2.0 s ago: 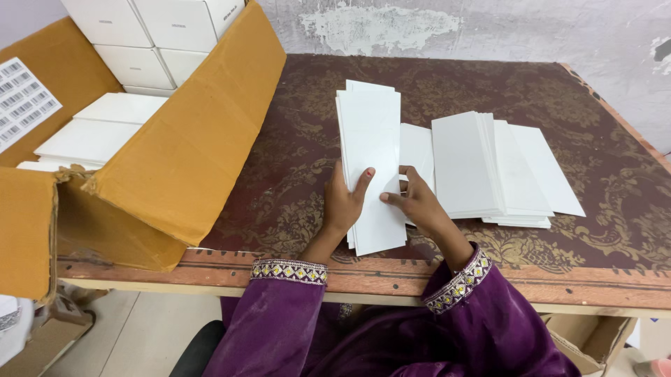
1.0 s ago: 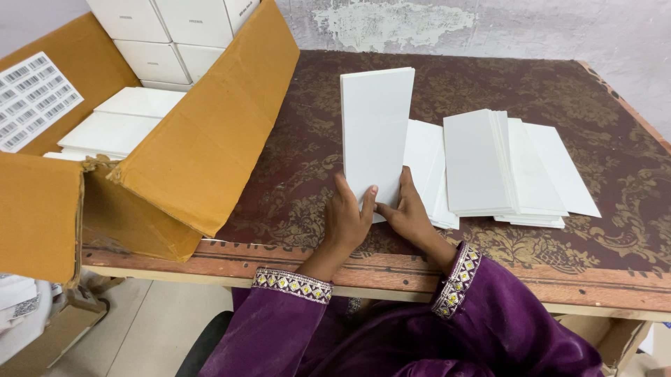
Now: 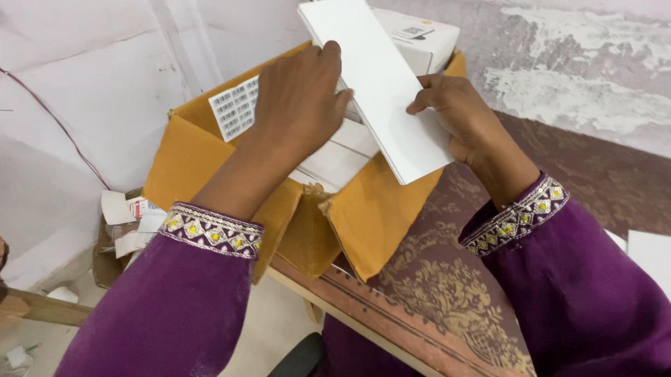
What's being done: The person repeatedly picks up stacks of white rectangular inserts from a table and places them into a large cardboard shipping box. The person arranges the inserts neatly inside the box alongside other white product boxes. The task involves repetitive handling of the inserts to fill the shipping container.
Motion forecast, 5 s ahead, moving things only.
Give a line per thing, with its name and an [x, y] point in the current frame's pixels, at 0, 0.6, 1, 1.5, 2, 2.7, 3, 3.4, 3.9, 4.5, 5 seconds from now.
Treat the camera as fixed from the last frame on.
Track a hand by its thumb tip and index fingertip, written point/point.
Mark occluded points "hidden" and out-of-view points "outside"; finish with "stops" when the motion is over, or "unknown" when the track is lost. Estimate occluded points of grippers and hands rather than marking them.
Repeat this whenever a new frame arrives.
stack of white rectangular inserts: [375, 89] [308, 128] [294, 139] [280, 147] [283, 161] [285, 160] [284, 161] [280, 158] [281, 154] [283, 161] [287, 163]
left hand: [346, 98]/[327, 73] [267, 138]/[302, 92] [253, 171]/[301, 123] [249, 163]/[292, 139] [250, 166]/[286, 145] [250, 171]/[291, 156] [256, 180]/[301, 162] [251, 155]/[267, 139] [229, 150]/[239, 142] [263, 154]/[264, 150] [275, 162]/[296, 163]
right hand: [413, 108]/[406, 92] [327, 126]/[325, 117] [313, 138]/[313, 133] [301, 159]/[301, 155] [317, 178]/[306, 158] [334, 188]/[308, 164] [330, 188]/[335, 173] [327, 178]/[334, 165] [338, 186]/[344, 176] [338, 183]/[324, 171] [349, 185]/[350, 180]

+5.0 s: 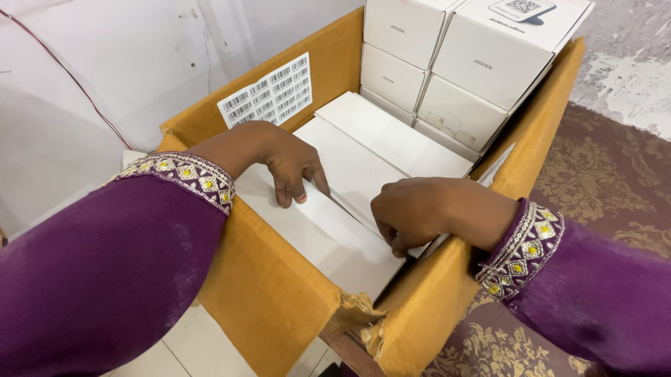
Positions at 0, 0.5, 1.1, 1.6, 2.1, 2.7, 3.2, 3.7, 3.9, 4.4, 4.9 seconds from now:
stack of white rectangular inserts: [320, 232] [320, 228] [318, 231] [294, 238] stops
stack of white rectangular inserts: hidden hidden hidden hidden outside outside outside outside outside [579, 342] [557, 335]
left hand: [301, 201]/[327, 196] [268, 191]/[264, 168] [257, 188]/[254, 162] [326, 94]/[300, 97] [555, 341]/[524, 309] outside outside/[614, 359] outside/[614, 370] outside/[599, 369] outside/[590, 349] [571, 364]/[570, 344]
right hand: [405, 257]/[406, 247] [390, 263]/[383, 233] [388, 263]/[388, 239] [388, 151]/[411, 168] [546, 374]/[537, 338] outside outside outside outside outside outside

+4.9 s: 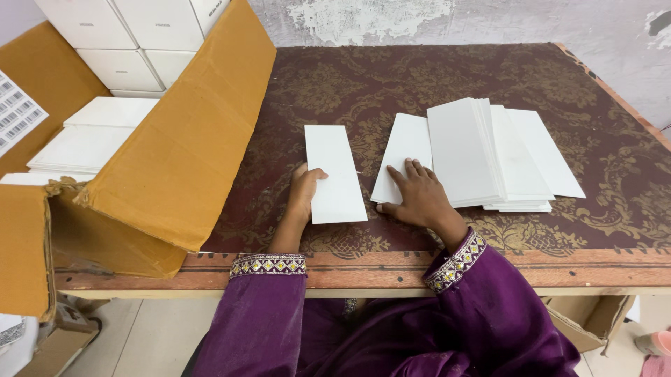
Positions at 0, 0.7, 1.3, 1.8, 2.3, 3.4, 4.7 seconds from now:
stack of white rectangular inserts: [333, 173] [333, 171] [346, 174] [349, 168] [346, 170] [350, 170] [344, 171]
left hand: [324, 174]/[328, 167] [323, 173]/[327, 166] [339, 163]/[338, 163] [341, 173]/[336, 161] [337, 172]/[334, 163] [353, 179]/[339, 165] [341, 176]/[332, 162]
right hand: [378, 207]/[390, 165] [373, 198]/[389, 168] [353, 208]/[351, 184] [397, 178]/[423, 152] [394, 184]/[422, 163] [382, 188]/[399, 166] [389, 195]/[417, 157]

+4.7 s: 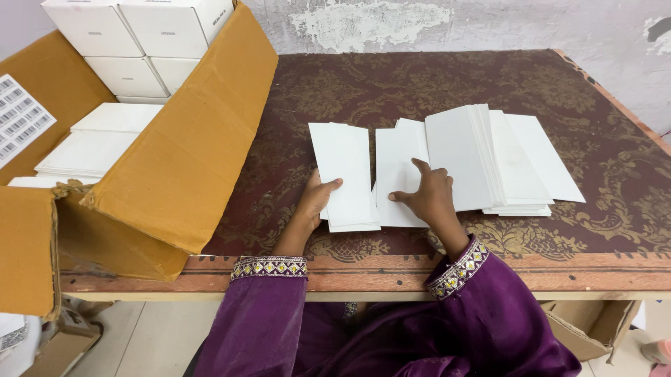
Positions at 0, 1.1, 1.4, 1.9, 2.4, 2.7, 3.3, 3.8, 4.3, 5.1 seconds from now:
stack of white rectangular inserts: [345, 175] [356, 175] [354, 174] [357, 132] [338, 142] [229, 89] [83, 54] [108, 80] [126, 89] [107, 86]
left hand: [341, 180]/[333, 166] [351, 175]/[340, 169] [354, 178]/[341, 165] [343, 177]/[333, 156] [335, 207]/[323, 198] [264, 164]/[257, 142] [98, 81]/[101, 84] [108, 100]/[102, 101] [108, 106]/[101, 111] [116, 102]/[108, 112]
right hand: [389, 199]/[417, 161] [396, 177]/[394, 161] [378, 188]/[391, 161] [371, 187]/[368, 173] [355, 199]/[355, 162] [303, 138]/[284, 102] [137, 65]/[138, 45] [161, 80]/[151, 62] [155, 77]/[155, 68] [187, 120]/[169, 82]

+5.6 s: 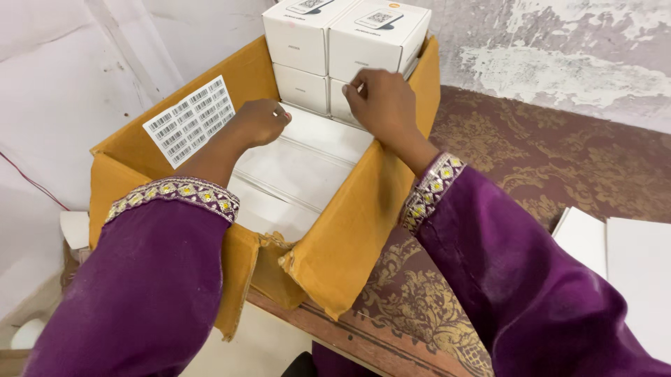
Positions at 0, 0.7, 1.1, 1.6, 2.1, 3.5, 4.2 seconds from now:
thin stack of white rectangular inserts: hidden hidden [652, 297] [577, 287] [583, 298] [510, 284] [503, 280]
left hand: [288, 116]/[279, 116] [500, 296]/[490, 257] [513, 270]/[516, 258] [503, 276]/[494, 259] [505, 275]/[502, 263] [488, 275]/[478, 249] [481, 271]/[471, 246]
right hand: [344, 92]/[352, 99] [526, 276]/[525, 264] [571, 291]/[650, 291] [535, 301]/[583, 282] [559, 307]/[617, 277] [599, 299]/[654, 291] [558, 302]/[600, 281]

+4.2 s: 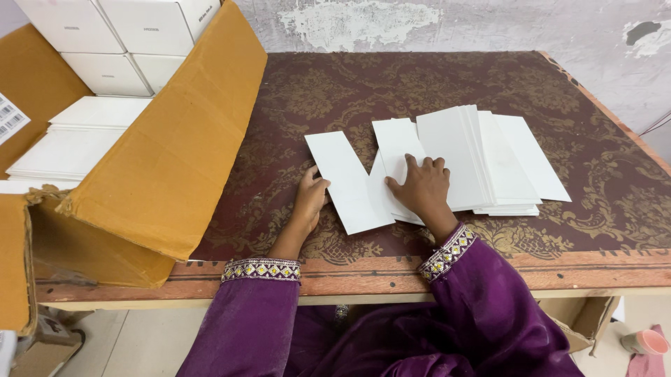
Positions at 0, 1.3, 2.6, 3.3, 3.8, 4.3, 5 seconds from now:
left hand: [328, 180]/[321, 166] [343, 186]/[322, 165] stops
right hand: [388, 182]/[410, 156] [369, 188]/[386, 161] [390, 182]/[422, 155] [394, 181]/[429, 146] [399, 173]/[428, 144] [401, 167]/[420, 160] [370, 176]/[373, 172]

